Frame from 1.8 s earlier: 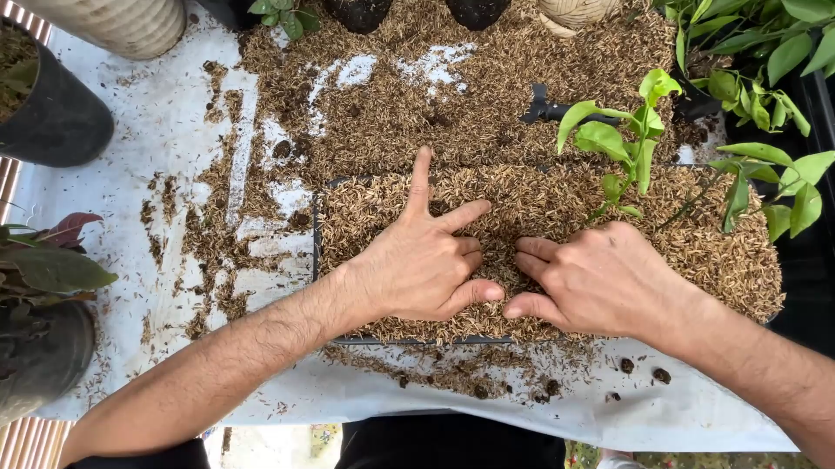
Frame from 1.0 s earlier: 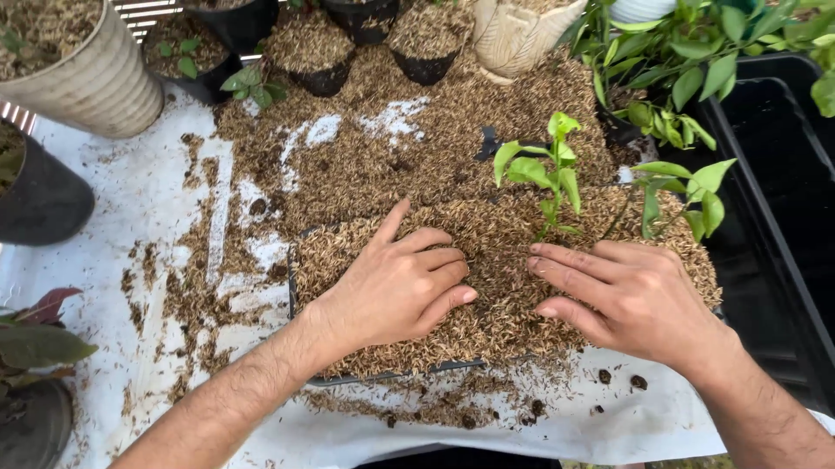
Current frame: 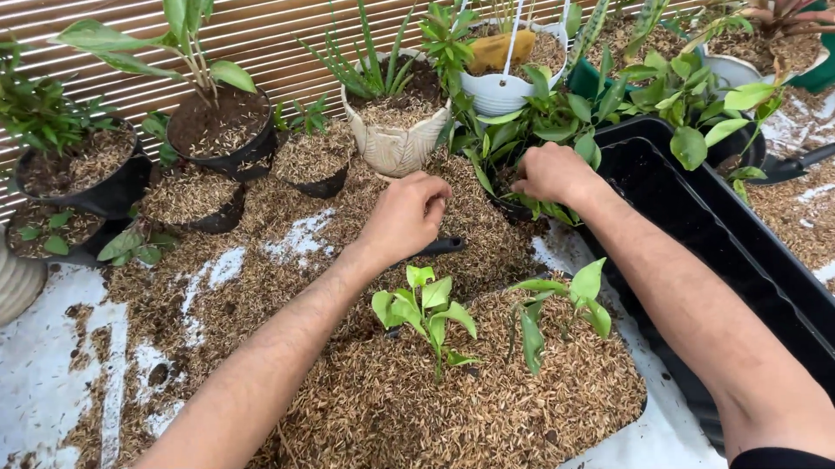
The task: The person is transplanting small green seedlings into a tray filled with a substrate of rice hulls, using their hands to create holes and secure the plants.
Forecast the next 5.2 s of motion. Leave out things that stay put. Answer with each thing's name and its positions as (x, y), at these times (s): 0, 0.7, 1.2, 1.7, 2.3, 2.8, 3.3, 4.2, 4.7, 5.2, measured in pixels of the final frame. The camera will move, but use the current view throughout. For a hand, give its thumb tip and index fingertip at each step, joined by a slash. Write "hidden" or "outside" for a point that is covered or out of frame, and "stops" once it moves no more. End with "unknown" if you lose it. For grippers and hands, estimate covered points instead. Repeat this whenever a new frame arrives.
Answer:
small green seedling with drooping leaves: hidden hidden hidden (527, 176) (481, 210) (323, 421) outside (337, 447) (337, 454) (340, 468)
left hand: (438, 205)/(450, 200) (413, 220)/(426, 212) (424, 227)/(437, 219) (421, 226)/(434, 219) (425, 226)/(430, 195) (349, 380)/(350, 381) (368, 447)/(374, 449) outside outside outside
right hand: (520, 186)/(524, 183) (529, 188)/(525, 190) (530, 205)/(528, 200) (548, 173)/(540, 175) (518, 172)/(500, 171) (355, 346)/(336, 348) (363, 453)/(360, 446) (417, 452)/(416, 451) (399, 458)/(400, 453) (391, 453)/(397, 447)

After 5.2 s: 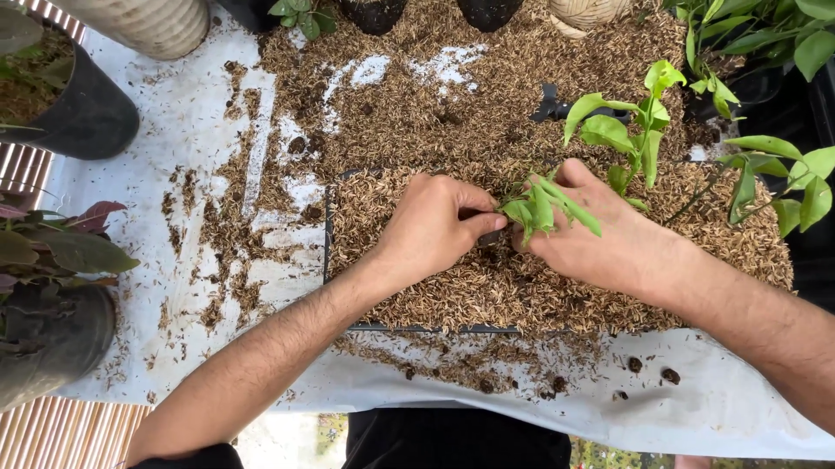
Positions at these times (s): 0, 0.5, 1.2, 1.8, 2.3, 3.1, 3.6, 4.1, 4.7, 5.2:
small green seedling with drooping leaves: (535, 208) (556, 218) (550, 209) (539, 214) (528, 225) stops
left hand: (496, 227)/(504, 225) (522, 222)/(526, 220) (517, 224)/(519, 223) (483, 220)/(507, 213) (566, 144)/(588, 178) (527, 169)/(549, 192) (581, 152)/(605, 183) (552, 158)/(582, 191) (470, 174)/(505, 167) (482, 221)/(502, 188)
right hand: (538, 242)/(542, 241) (656, 265)/(585, 251) (535, 320)/(556, 262) (536, 311)/(543, 260) (545, 291)/(565, 239) (513, 279)/(539, 211) (582, 279)/(609, 229) (531, 309)/(553, 253) (517, 326)/(539, 248) (500, 264)/(523, 202)

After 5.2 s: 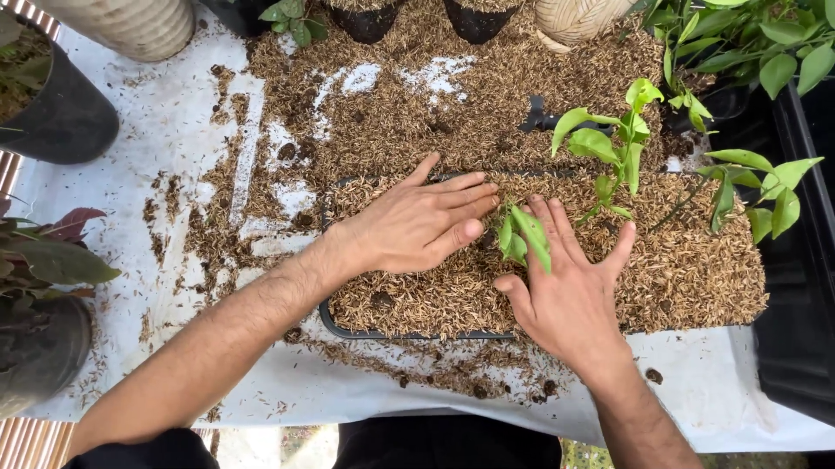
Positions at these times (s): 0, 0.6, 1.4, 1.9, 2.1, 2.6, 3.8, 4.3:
left hand: (481, 231)/(496, 198) (429, 258)/(447, 208) (449, 273)/(466, 229) (460, 292)/(477, 237) (483, 262)/(501, 213) (460, 291)/(475, 231) (491, 299)/(501, 244) (471, 235)/(469, 218)
right hand: (497, 272)/(517, 211) (455, 419)/(464, 327) (447, 397)/(454, 320) (479, 344)/(495, 269) (493, 312)/(518, 252) (508, 355)/(527, 280) (582, 255)/(593, 213) (585, 250)/(576, 213)

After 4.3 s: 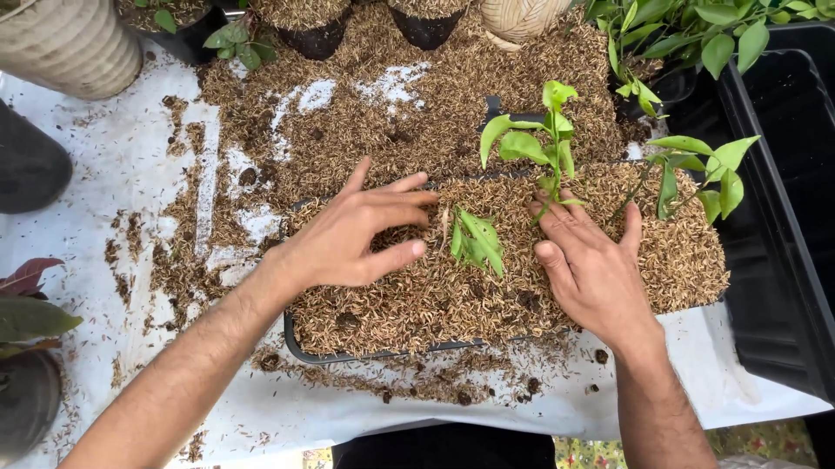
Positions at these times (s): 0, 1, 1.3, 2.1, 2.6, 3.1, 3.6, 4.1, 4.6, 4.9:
left hand: (423, 248)/(428, 228) (486, 204)/(525, 217) (484, 205)/(522, 222) (389, 279)/(412, 232) (368, 317)/(372, 280) (352, 307)/(353, 277) (356, 309)/(359, 276) (332, 320)/(334, 286) (369, 326)/(369, 275) (373, 321)/(366, 277)
right hand: (541, 249)/(534, 211) (539, 270)/(541, 227) (536, 285)/(541, 232) (461, 312)/(472, 237) (389, 370)/(399, 306) (356, 347)/(371, 271) (356, 351)/(370, 274) (386, 345)/(386, 277) (396, 336)/(389, 260) (394, 333)/(392, 261)

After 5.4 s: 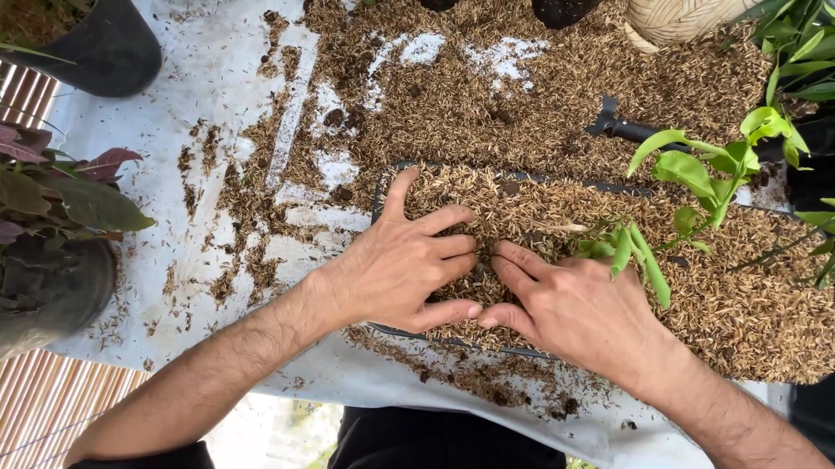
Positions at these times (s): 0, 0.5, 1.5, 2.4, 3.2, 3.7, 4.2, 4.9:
left hand: (479, 311)/(458, 265) (477, 310)/(459, 260) (478, 319)/(452, 264) (478, 308)/(449, 260) (490, 297)/(460, 240) (487, 308)/(453, 253) (489, 328)/(459, 282) (490, 324)/(450, 264)
right hand: (486, 325)/(499, 261) (479, 324)/(495, 252) (470, 326)/(488, 250) (468, 330)/(494, 260) (458, 320)/(493, 240) (462, 314)/(487, 234) (465, 330)/(492, 278) (464, 300)/(486, 253)

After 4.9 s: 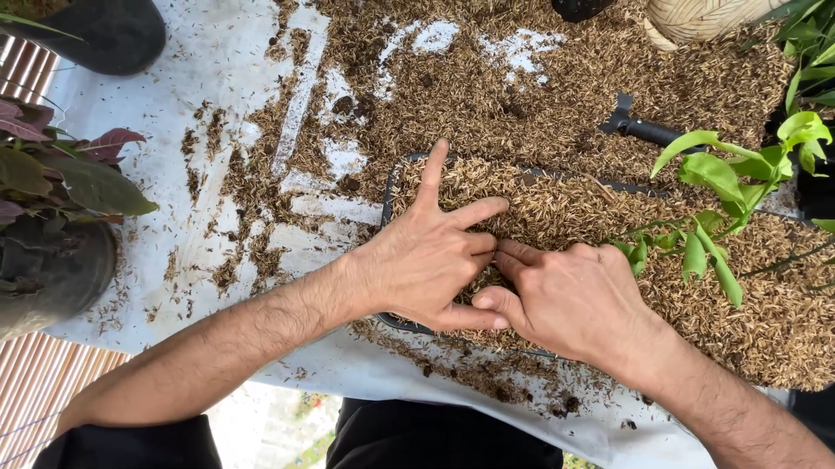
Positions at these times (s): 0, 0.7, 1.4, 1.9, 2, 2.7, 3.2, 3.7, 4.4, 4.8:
left hand: (500, 323)/(459, 260) (505, 331)/(461, 256) (504, 331)/(451, 261) (508, 335)/(452, 261) (506, 332)/(441, 268) (519, 336)/(483, 258) (508, 334)/(466, 257) (507, 327)/(470, 250) (680, 171)/(669, 141) outside
right hand: (474, 298)/(496, 250) (476, 297)/(498, 232) (481, 294)/(521, 257) (493, 300)/(517, 240) (502, 303)/(526, 246) (506, 308)/(531, 257) (502, 311)/(527, 256) (548, 331)/(564, 251) outside outside

